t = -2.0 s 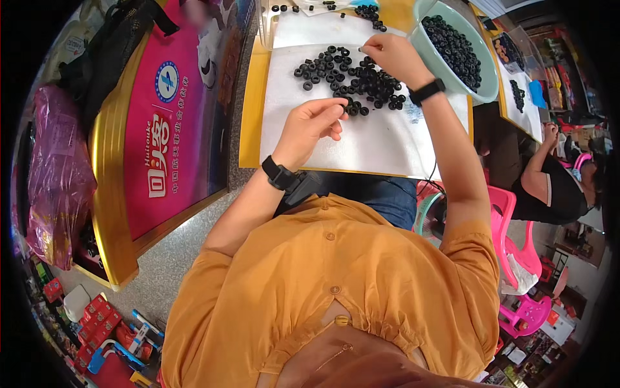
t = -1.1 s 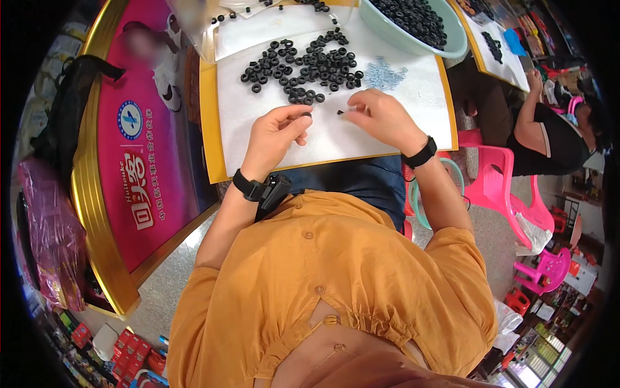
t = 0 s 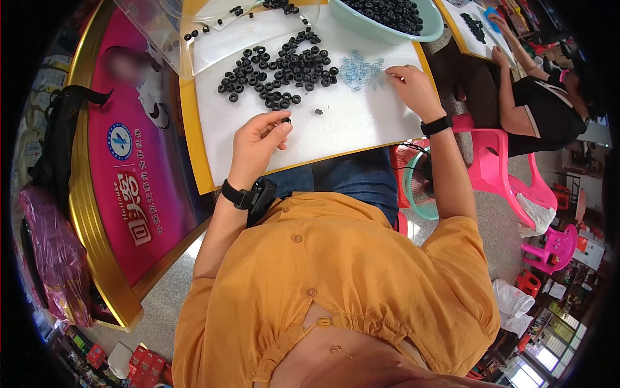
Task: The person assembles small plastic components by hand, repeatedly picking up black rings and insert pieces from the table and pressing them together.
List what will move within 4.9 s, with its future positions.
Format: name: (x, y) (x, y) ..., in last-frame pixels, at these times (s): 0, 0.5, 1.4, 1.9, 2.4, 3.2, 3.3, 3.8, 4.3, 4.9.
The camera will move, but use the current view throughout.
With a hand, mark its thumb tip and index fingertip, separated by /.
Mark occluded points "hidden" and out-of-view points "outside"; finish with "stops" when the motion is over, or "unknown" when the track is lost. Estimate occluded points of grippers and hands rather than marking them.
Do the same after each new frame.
black plastic ring: (286, 120) (295, 124) (304, 133) (296, 126) (293, 124) (299, 131) (298, 132) (297, 132) (304, 140) (310, 140)
small black insert: (319, 112) (319, 112) (319, 112) (317, 112) (313, 113) (304, 130) (303, 131) (301, 131) (307, 138) hidden
left hand: (288, 126)/(289, 116) (291, 129)/(300, 119) (303, 137)/(311, 130) (298, 133)/(301, 121) (297, 133)/(298, 118) (301, 140)/(302, 122) (301, 139)/(303, 123) (300, 139)/(298, 123) (307, 145)/(306, 127) (312, 147)/(312, 128)
right hand: (395, 77)/(392, 71) (311, 119)/(307, 111) (326, 132)/(316, 122) (322, 115)/(322, 109) (318, 117)/(314, 108) (310, 131)/(304, 120) (311, 132)/(304, 122) (312, 130)/(304, 125) (315, 131)/(300, 138) (320, 126)/(302, 138)

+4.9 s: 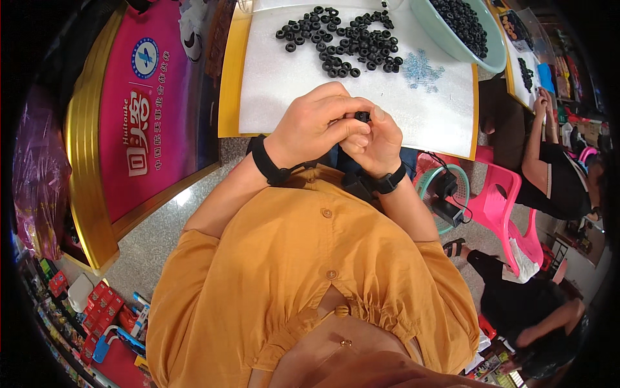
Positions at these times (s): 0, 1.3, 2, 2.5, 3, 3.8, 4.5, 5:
black plastic ring: hidden hidden (343, 88) (348, 103) (346, 102) (345, 101) (356, 113) (358, 117)
left hand: (361, 125)/(370, 106) (348, 101)/(351, 91) (337, 82)/(347, 81) (347, 106)/(352, 101) (346, 106)/(349, 100) (345, 107)/(350, 99) (357, 119)/(362, 109) (355, 114)/(362, 116)
right hand: (375, 107)/(352, 113) (408, 24)/(404, 17) (345, 98)/(349, 80) (431, 89)/(430, 84) (439, 105)/(436, 98) (445, 109)/(441, 102) (390, 116)/(389, 106) (366, 121)/(364, 112)

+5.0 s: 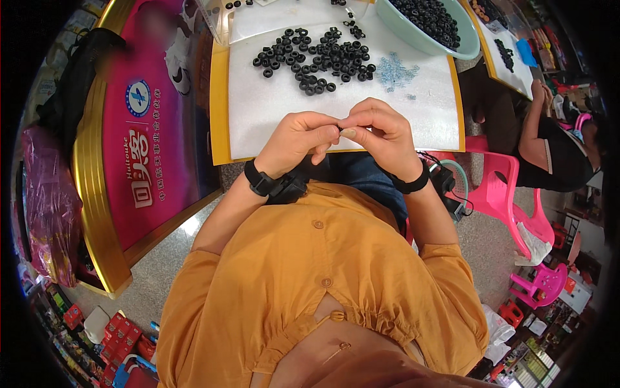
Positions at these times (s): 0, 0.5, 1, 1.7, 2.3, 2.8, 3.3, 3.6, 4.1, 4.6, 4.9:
black plastic ring: (340, 129) (335, 124) (327, 109) (326, 108) (331, 111) (336, 118) (337, 119) (338, 121) (337, 119) (341, 130) (345, 140)
small black insert: hidden hidden hidden hidden (341, 111) (343, 118) (343, 118) (346, 118) (344, 118) (349, 130) (349, 126)
left hand: (336, 127)/(344, 127) (329, 121)/(340, 122) (324, 113)/(334, 107) (327, 115)/(333, 105) (334, 122)/(336, 103) (333, 126)/(338, 107) (335, 127)/(338, 111) (336, 128)/(341, 115) (337, 127)/(339, 110) (338, 136)/(345, 117) (340, 147)/(351, 130)
right hand: (346, 132)/(343, 124) (341, 127)/(336, 114) (353, 85)/(346, 76) (371, 32)/(369, 27) (343, 117)/(340, 105) (345, 121)/(343, 113) (347, 119)/(344, 113) (348, 121)/(346, 112) (347, 121)/(345, 113) (354, 124)/(341, 120) (357, 134)/(342, 137)

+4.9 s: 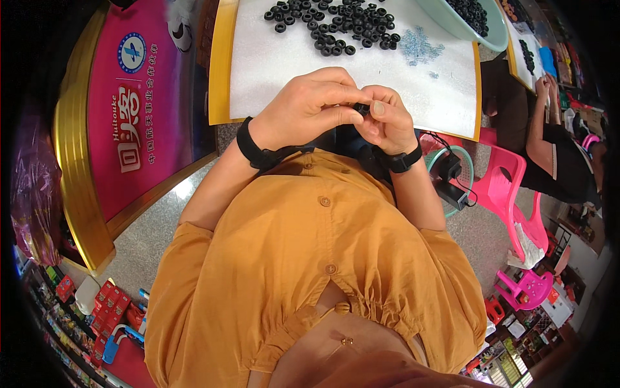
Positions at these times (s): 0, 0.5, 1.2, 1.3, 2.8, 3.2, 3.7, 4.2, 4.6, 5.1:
black plastic ring: (360, 109) (357, 104) (347, 79) (348, 78) (353, 87) (358, 101) (357, 96) (485, 17) hidden hidden
small black insert: (366, 95) (367, 88) (369, 80) (369, 80) (361, 88) (364, 102) hidden hidden hidden hidden
left hand: (354, 116)/(369, 99) (353, 111)/(365, 95) (347, 87)/(351, 73) (348, 87)/(351, 73) (351, 96)/(359, 77) (355, 108)/(365, 92) (353, 102)/(363, 85) (353, 99)/(359, 81) (350, 97)/(355, 82) (348, 91)/(351, 81)
right hand: (374, 104)/(357, 105) (367, 98)/(350, 104) (380, 78)/(363, 68) (380, 78)/(363, 68) (366, 92)/(365, 85) (372, 93)/(354, 94) (371, 87)/(350, 92) (481, 22)/(475, 14) (401, 10)/(399, 4) (390, 18)/(388, 14)

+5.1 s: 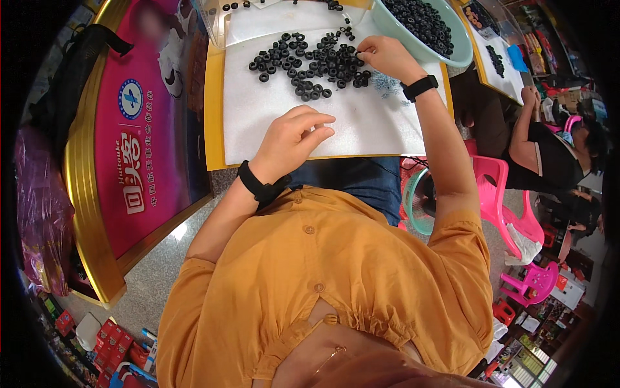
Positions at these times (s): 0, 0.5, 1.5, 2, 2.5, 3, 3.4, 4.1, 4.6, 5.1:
black plastic ring: (358, 54) (325, 106) (332, 137) (330, 133) (332, 135) (332, 134) (335, 132) (333, 134) (326, 119) (322, 110)
left hand: (330, 131)/(331, 121) (315, 119)/(324, 117) (332, 141)/(335, 134) (329, 137)/(333, 130) (331, 139)/(335, 132) (330, 138)/(333, 130) (335, 138)/(337, 129) (330, 128)/(336, 129) (323, 123)/(330, 117) (320, 117)/(325, 107)
right hand: (363, 54)/(360, 49) (337, 106)/(332, 88) (399, 92)/(399, 86) (402, 104)/(400, 99) (400, 113)/(398, 105) (401, 110)/(401, 107) (353, 135)/(347, 127) (344, 137)/(338, 127) (359, 47)/(357, 43) (346, 32)/(346, 28)

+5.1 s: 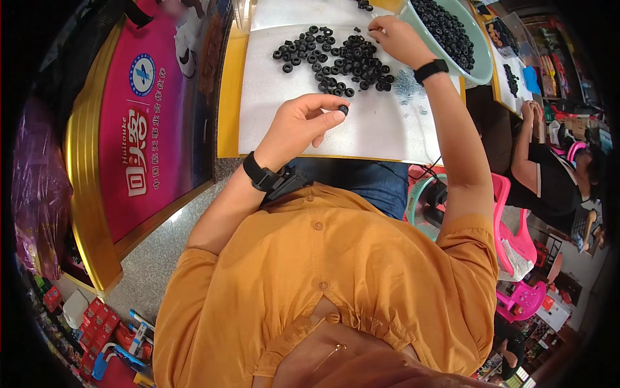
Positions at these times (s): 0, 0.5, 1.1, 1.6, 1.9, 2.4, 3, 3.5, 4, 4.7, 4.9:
black plastic ring: (343, 110) (346, 112) (349, 118) (357, 135) (362, 137) (379, 101) hidden hidden hidden hidden hidden
small black insert: hidden (357, 111) (356, 118) (363, 135) hidden hidden hidden hidden hidden hidden hidden
black plastic ring: hidden hidden hidden hidden hidden hidden hidden (357, 78) (348, 122) (354, 131) (355, 133)
left hand: (341, 116)/(346, 107) (344, 121)/(349, 104) (347, 127)/(351, 109) (352, 142)/(362, 124) (355, 144)/(366, 127) (352, 134)/(359, 113) (350, 128)/(354, 107) (341, 118)/(345, 97) (347, 130)/(355, 111) (353, 136)/(357, 126) (353, 133)/(359, 125)
right hand: (372, 33)/(372, 29) (362, 114)/(357, 104) (363, 118)/(358, 113) (370, 128)/(352, 128) (374, 130)/(353, 129) (389, 106)/(376, 97) (385, 48)/(382, 39) (363, 82)/(358, 76) (387, 117)/(385, 114) (368, 134)/(364, 124) (364, 140)/(358, 127)

